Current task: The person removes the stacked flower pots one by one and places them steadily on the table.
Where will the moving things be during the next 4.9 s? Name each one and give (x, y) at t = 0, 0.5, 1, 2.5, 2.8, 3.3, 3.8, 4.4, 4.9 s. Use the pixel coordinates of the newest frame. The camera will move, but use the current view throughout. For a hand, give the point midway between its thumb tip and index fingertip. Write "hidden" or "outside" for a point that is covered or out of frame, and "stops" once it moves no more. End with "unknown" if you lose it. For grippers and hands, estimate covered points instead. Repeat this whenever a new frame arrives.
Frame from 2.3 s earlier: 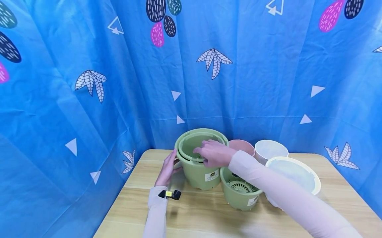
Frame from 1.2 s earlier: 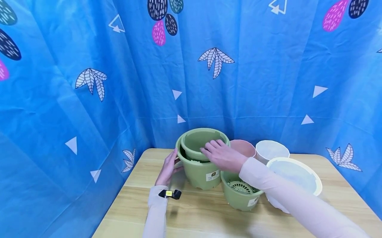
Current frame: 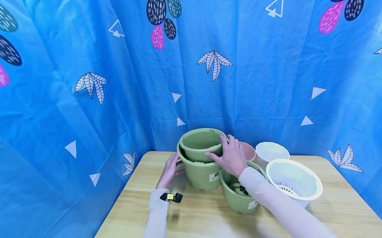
medium green plastic flower pot: (202, 145) (203, 144) (201, 144) (203, 141) (203, 140) (203, 137) (204, 134) (207, 131) (211, 129)
right hand: (210, 145) (210, 149) (210, 151) (214, 143) (215, 141) (215, 136) (217, 131) (221, 126) (227, 124)

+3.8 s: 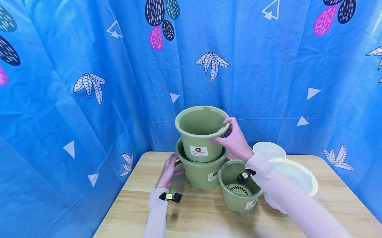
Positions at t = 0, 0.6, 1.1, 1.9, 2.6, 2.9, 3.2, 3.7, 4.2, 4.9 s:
medium green plastic flower pot: (202, 134) (205, 130) (209, 128) (219, 131) (228, 136) (234, 139) (242, 142) (248, 148) (239, 158) (216, 180)
right hand: (215, 131) (219, 126) (224, 124) (235, 127) (245, 133) (252, 136) (262, 140) (270, 148) (264, 160) (245, 181)

